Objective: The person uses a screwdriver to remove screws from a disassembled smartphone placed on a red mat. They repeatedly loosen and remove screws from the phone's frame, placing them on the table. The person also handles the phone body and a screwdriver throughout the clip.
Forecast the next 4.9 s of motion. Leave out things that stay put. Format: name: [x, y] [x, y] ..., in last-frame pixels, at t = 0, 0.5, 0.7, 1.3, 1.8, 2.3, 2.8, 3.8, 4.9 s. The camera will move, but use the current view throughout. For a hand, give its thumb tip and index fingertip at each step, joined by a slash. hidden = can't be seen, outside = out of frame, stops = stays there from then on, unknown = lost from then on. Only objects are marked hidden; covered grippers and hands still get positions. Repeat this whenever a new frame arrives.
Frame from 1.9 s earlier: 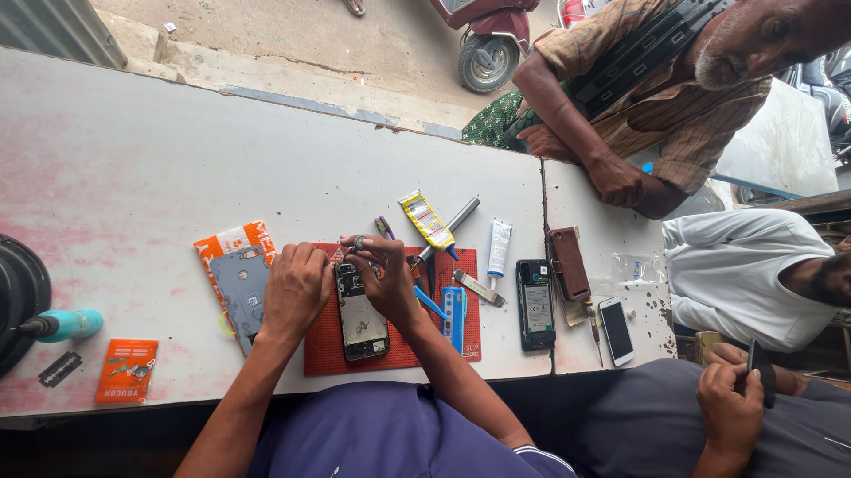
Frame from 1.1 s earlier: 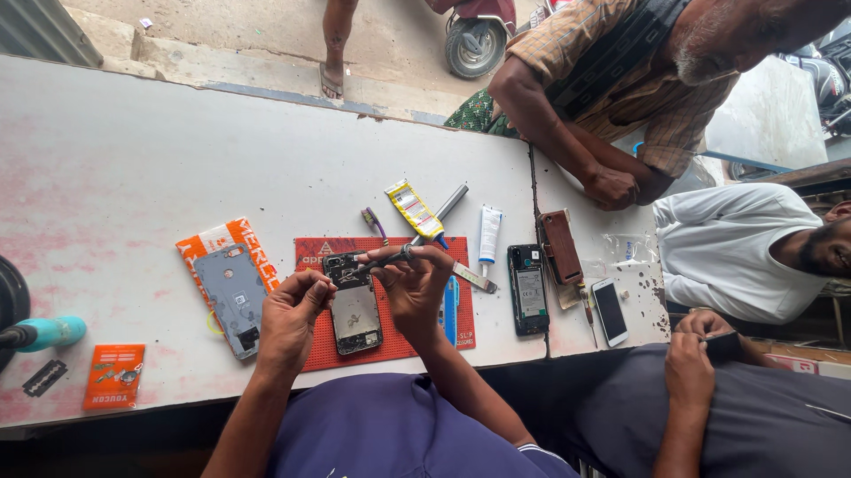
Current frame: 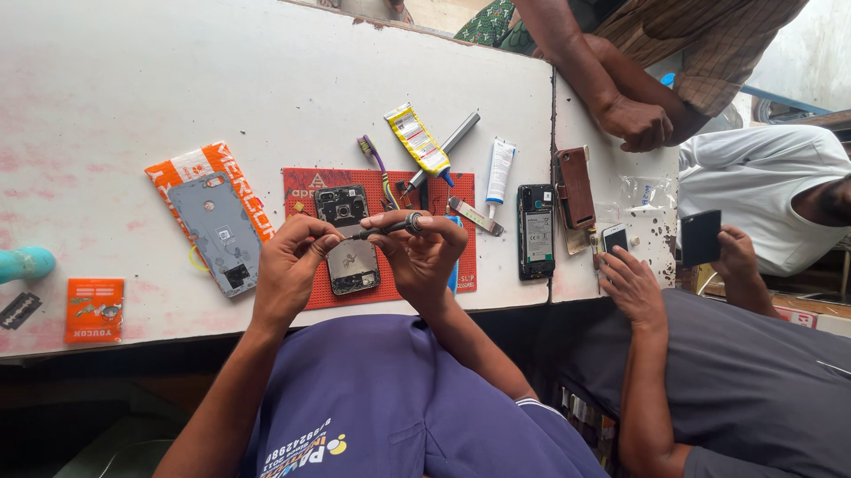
dark precision screwdriver with silver cap: [386, 228] [352, 206] [352, 205] [353, 208] [344, 199] [348, 199] [353, 198] [340, 193] [337, 203]
left hand: [336, 237]/[338, 239] [306, 222]/[323, 219] [313, 225]/[321, 218] [321, 227]/[318, 221] [319, 219]/[318, 209] [315, 218]/[315, 207] [317, 221]/[314, 216] [277, 220]/[273, 214] [275, 217]/[267, 219]
right hand: [376, 240]/[416, 219] [342, 221]/[368, 200] [342, 219]/[366, 197] [342, 222]/[368, 203] [336, 211]/[357, 192] [339, 212]/[361, 193] [343, 211]/[364, 192] [330, 208]/[347, 189] [323, 219]/[349, 202]

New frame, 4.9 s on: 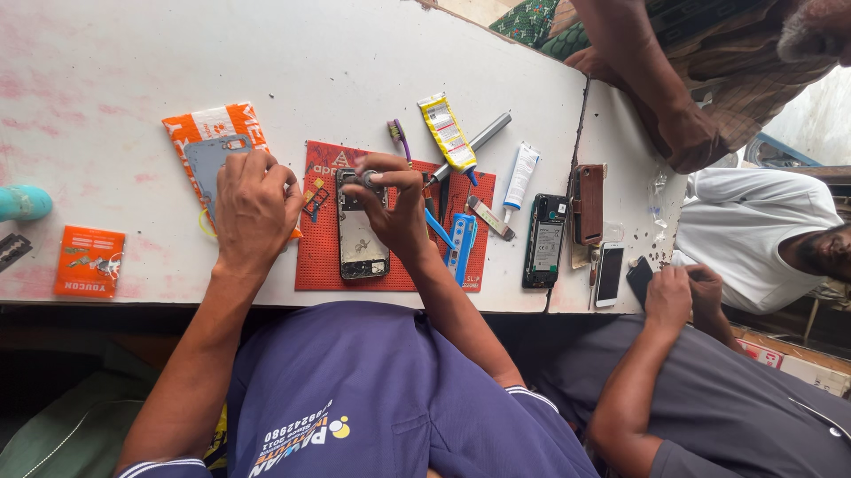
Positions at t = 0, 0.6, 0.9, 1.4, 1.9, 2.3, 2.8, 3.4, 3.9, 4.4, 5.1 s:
dark precision screwdriver with silver cap: [366, 179] [367, 172] [366, 178] [399, 185] [390, 205] [389, 198] [379, 188] [370, 192] [367, 202] [371, 197] [368, 195]
left hand: [295, 183]/[287, 184] [312, 194]/[304, 191] [306, 198]/[301, 193] [313, 201]/[314, 196] [324, 210]/[327, 203] [327, 208]/[334, 200] [320, 198]/[351, 171] [315, 189]/[326, 159] [313, 208]/[307, 204] [327, 204]/[322, 201] [321, 221]/[313, 211]
right hand: [347, 194]/[379, 180] [364, 181]/[377, 172] [358, 178]/[377, 170] [390, 192]/[424, 180] [384, 211]/[424, 201] [382, 209]/[420, 190] [370, 197]/[395, 185] [359, 208]/[383, 195] [349, 210]/[379, 199] [354, 202]/[385, 193] [361, 201]/[379, 191]

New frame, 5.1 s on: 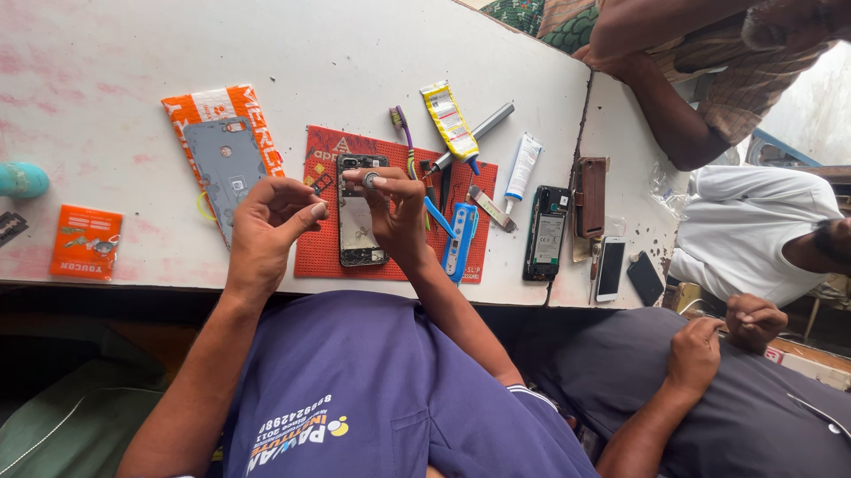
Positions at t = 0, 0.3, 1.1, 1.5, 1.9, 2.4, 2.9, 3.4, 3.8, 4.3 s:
dark precision screwdriver with silver cap: [366, 182] [397, 238] [396, 291] [404, 289] [396, 272] [373, 266] [369, 272] [392, 264] [401, 269] [417, 304]
left hand: [318, 208]/[310, 198] [320, 230]/[320, 221] [335, 267]/[336, 262] [353, 280]/[351, 268] [347, 273]/[356, 259] [313, 269]/[328, 254] [312, 270]/[322, 257] [334, 273]/[334, 263] [346, 264]/[340, 266] [335, 282]/[330, 272]
right hand: [358, 188]/[378, 178] [400, 241]/[436, 239] [399, 294]/[434, 297] [404, 293]/[446, 292] [393, 274]/[428, 270] [361, 272]/[386, 271] [356, 275]/[380, 275] [391, 267]/[422, 262] [402, 272]/[434, 268] [420, 306]/[464, 311]

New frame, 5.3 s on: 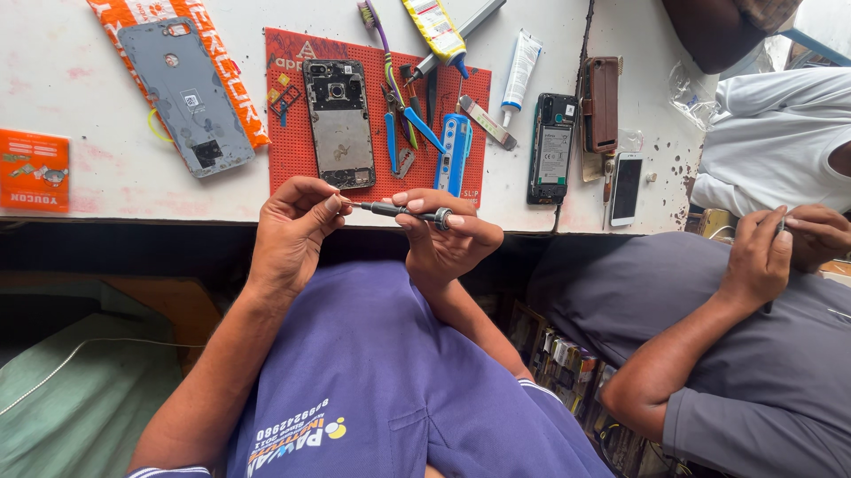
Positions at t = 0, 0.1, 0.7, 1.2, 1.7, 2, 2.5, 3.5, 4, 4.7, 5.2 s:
dark precision screwdriver with silver cap: [403, 212] [403, 212] [381, 172] [364, 174] [360, 178] [350, 186] [345, 188] [362, 186] [353, 192] [350, 184] [374, 179]
left hand: [332, 199]/[330, 191] [333, 201]/[331, 192] [329, 182]/[324, 170] [308, 186]/[321, 166] [300, 182]/[308, 164] [267, 181]/[270, 164] [231, 160]/[219, 147] [278, 141]/[274, 140] [283, 115]/[274, 123] [284, 112]/[273, 119] [291, 158]/[300, 161]
right hand: [401, 219]/[452, 219] [401, 217]/[454, 219] [376, 187]/[415, 163] [356, 186]/[380, 171] [342, 195]/[368, 181] [336, 199]/[364, 188] [333, 197]/[358, 186] [343, 190]/[373, 178] [341, 194]/[362, 186] [339, 195]/[361, 185] [372, 183]/[404, 172]

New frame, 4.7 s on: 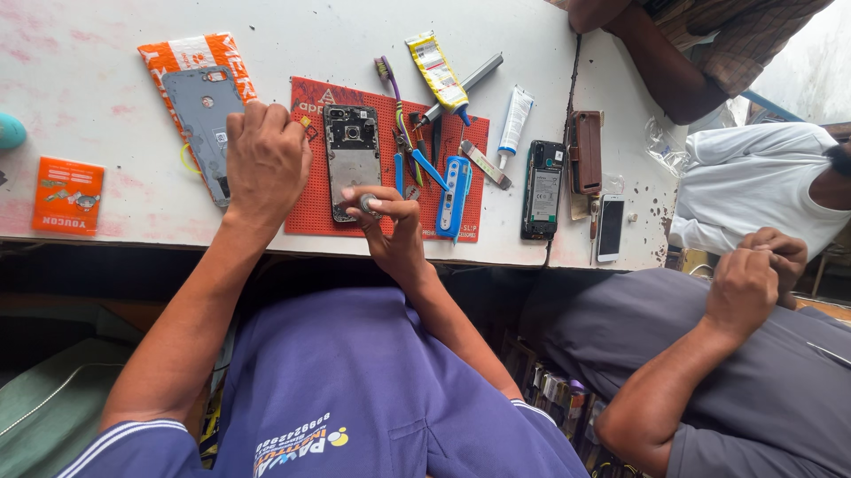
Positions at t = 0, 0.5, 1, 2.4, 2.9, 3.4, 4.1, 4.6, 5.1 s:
dark precision screwdriver with silver cap: [364, 202] [388, 197] [420, 210] [423, 197] [421, 195] [409, 199] stops
left hand: [304, 137]/[293, 142] [312, 176]/[318, 180] [344, 200]/[355, 205] [367, 199]/[386, 191] [365, 198]/[387, 186] [274, 147]/[273, 141] [319, 141]/[312, 142] [325, 178]/[315, 174] [341, 203]/[368, 187]
right hand: [353, 212]/[375, 203] [385, 201]/[416, 191] [420, 215]/[465, 211] [417, 205]/[446, 197] [413, 203]/[442, 195] [406, 208]/[425, 202] [403, 210]/[434, 199] [405, 202]/[435, 192] [402, 203]/[434, 195]

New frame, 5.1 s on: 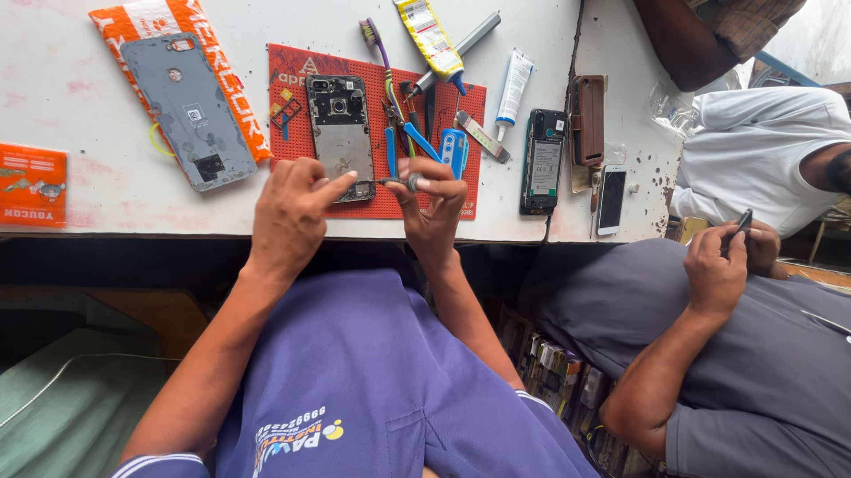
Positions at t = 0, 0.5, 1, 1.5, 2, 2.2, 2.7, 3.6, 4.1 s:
dark precision screwdriver with silver cap: [400, 181] [404, 186] [405, 187] [407, 163] [373, 175] [367, 169] [367, 164] [394, 152] [420, 202]
left hand: [324, 191]/[352, 173] [353, 190]/[365, 168] [352, 192]/[365, 171] [323, 183]/[323, 167] [258, 168]/[250, 164] [242, 160]/[239, 160] [237, 156]/[234, 154] [239, 153]/[237, 152] [323, 199]/[320, 192]
right hand: [389, 190]/[423, 182] [394, 190]/[428, 186] [402, 191]/[429, 185] [406, 178]/[420, 153] [369, 187]/[374, 158] [365, 184]/[374, 152] [359, 187]/[369, 151] [397, 172]/[410, 133] [434, 201]/[473, 192]

